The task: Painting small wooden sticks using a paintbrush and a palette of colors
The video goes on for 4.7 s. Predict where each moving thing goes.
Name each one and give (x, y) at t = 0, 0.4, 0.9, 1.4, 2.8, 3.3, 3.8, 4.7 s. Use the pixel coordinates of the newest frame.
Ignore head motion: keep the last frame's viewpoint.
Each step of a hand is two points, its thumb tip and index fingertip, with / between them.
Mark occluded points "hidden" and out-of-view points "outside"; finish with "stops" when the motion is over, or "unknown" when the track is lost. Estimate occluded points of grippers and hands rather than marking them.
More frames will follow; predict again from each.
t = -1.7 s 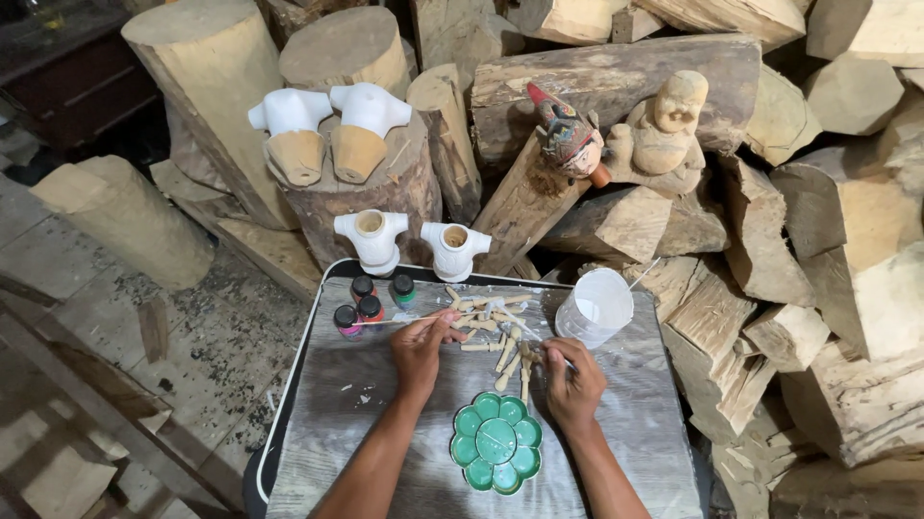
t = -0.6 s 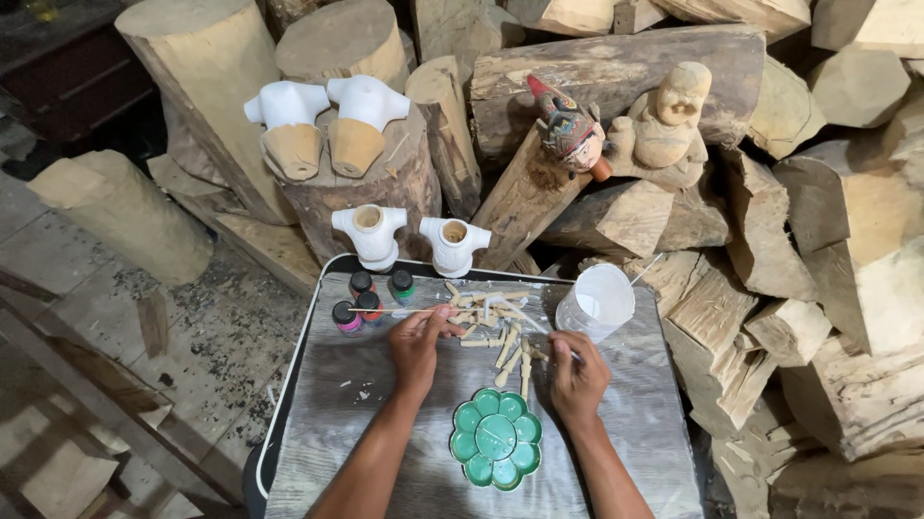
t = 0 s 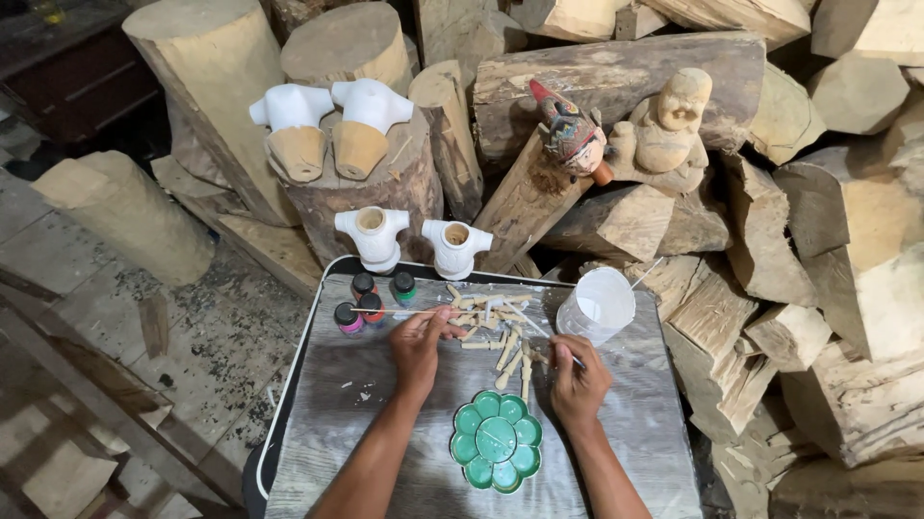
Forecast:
thin paintbrush: (546, 334) (547, 336) (550, 332) (555, 334) (635, 320) (613, 302) (656, 319) (549, 344)
right hand: (564, 341)/(553, 339) (564, 342)/(554, 341) (567, 339)/(557, 339) (574, 341)/(563, 341) (639, 321)/(644, 325) (603, 297)/(620, 305) (664, 310)/(662, 318) (571, 349)/(563, 355)

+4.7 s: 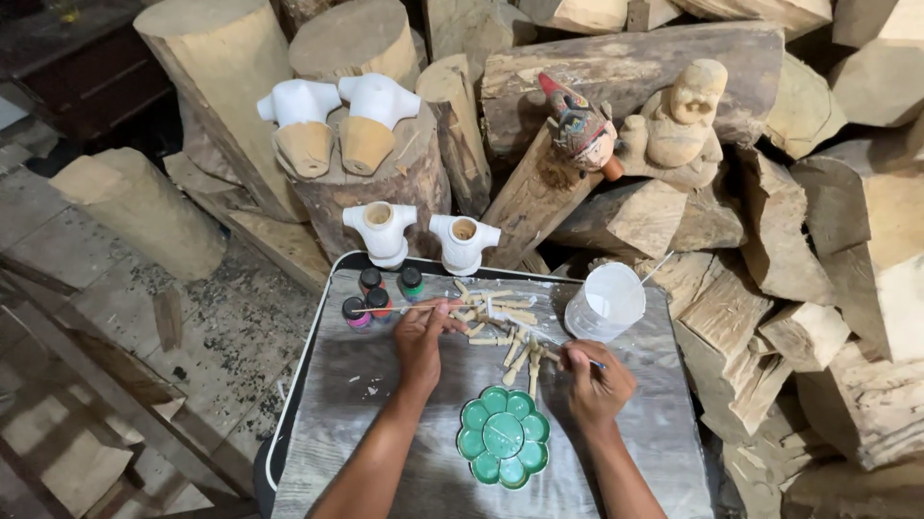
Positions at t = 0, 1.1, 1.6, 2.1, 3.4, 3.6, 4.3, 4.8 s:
right hand: (578, 347)/(570, 352) (578, 366)/(572, 363) (575, 369)/(570, 364) (571, 366)/(568, 362) stops

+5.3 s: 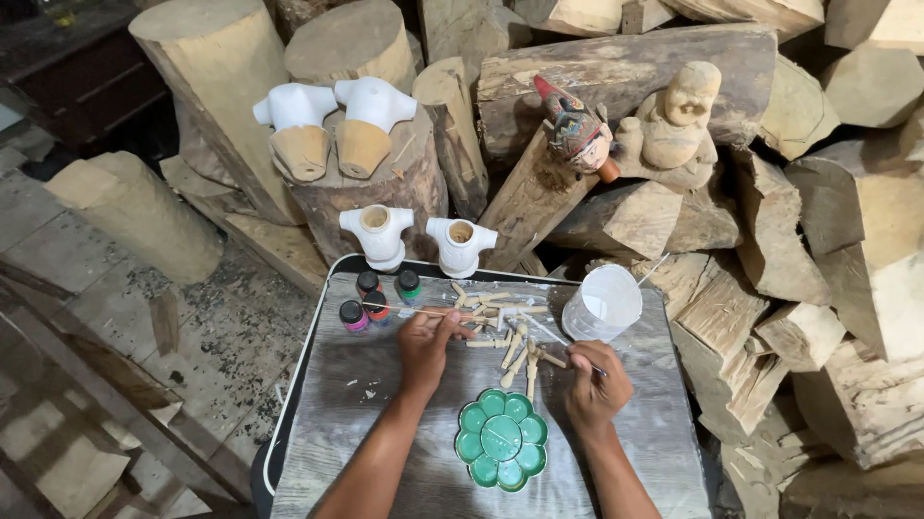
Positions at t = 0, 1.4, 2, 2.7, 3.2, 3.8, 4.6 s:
thin paintbrush: (563, 343) (581, 333) (573, 334) (590, 331) (572, 336) stops
right hand: (581, 353)/(572, 354) (612, 345)/(598, 346) (594, 335)/(582, 341) (616, 338)/(600, 342) (588, 346)/(582, 348) (590, 336)/(577, 344) (587, 344)/(577, 344)

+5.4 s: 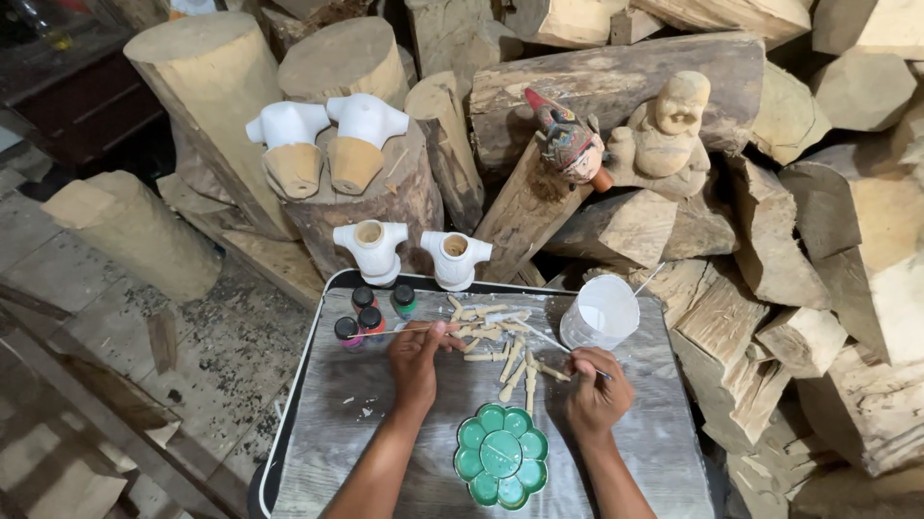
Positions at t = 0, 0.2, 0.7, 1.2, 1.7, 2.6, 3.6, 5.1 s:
right hand: (587, 358)/(576, 358) (570, 349)/(560, 355) (585, 345)/(574, 348) (592, 346)/(583, 349) (594, 353)/(585, 352) (591, 351)/(582, 348) (588, 354)/(579, 354) (552, 355)/(551, 354)

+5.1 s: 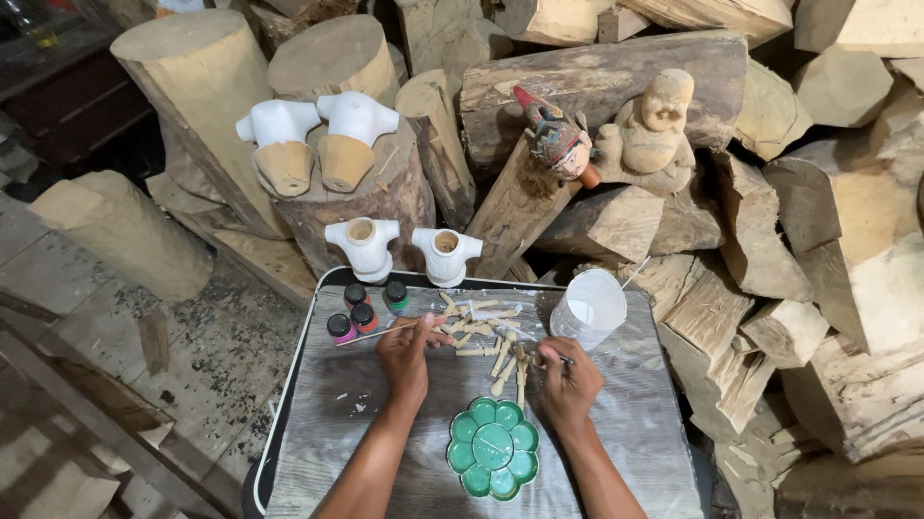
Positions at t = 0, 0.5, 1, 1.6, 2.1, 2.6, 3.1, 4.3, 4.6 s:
right hand: (542, 348)/(541, 348) (563, 340)/(555, 345) (568, 340)/(559, 347) (573, 344)/(563, 351) (570, 341)/(559, 349) (563, 338)/(555, 346) (566, 340)/(557, 347) (563, 342)/(550, 351) (574, 340)/(564, 342)

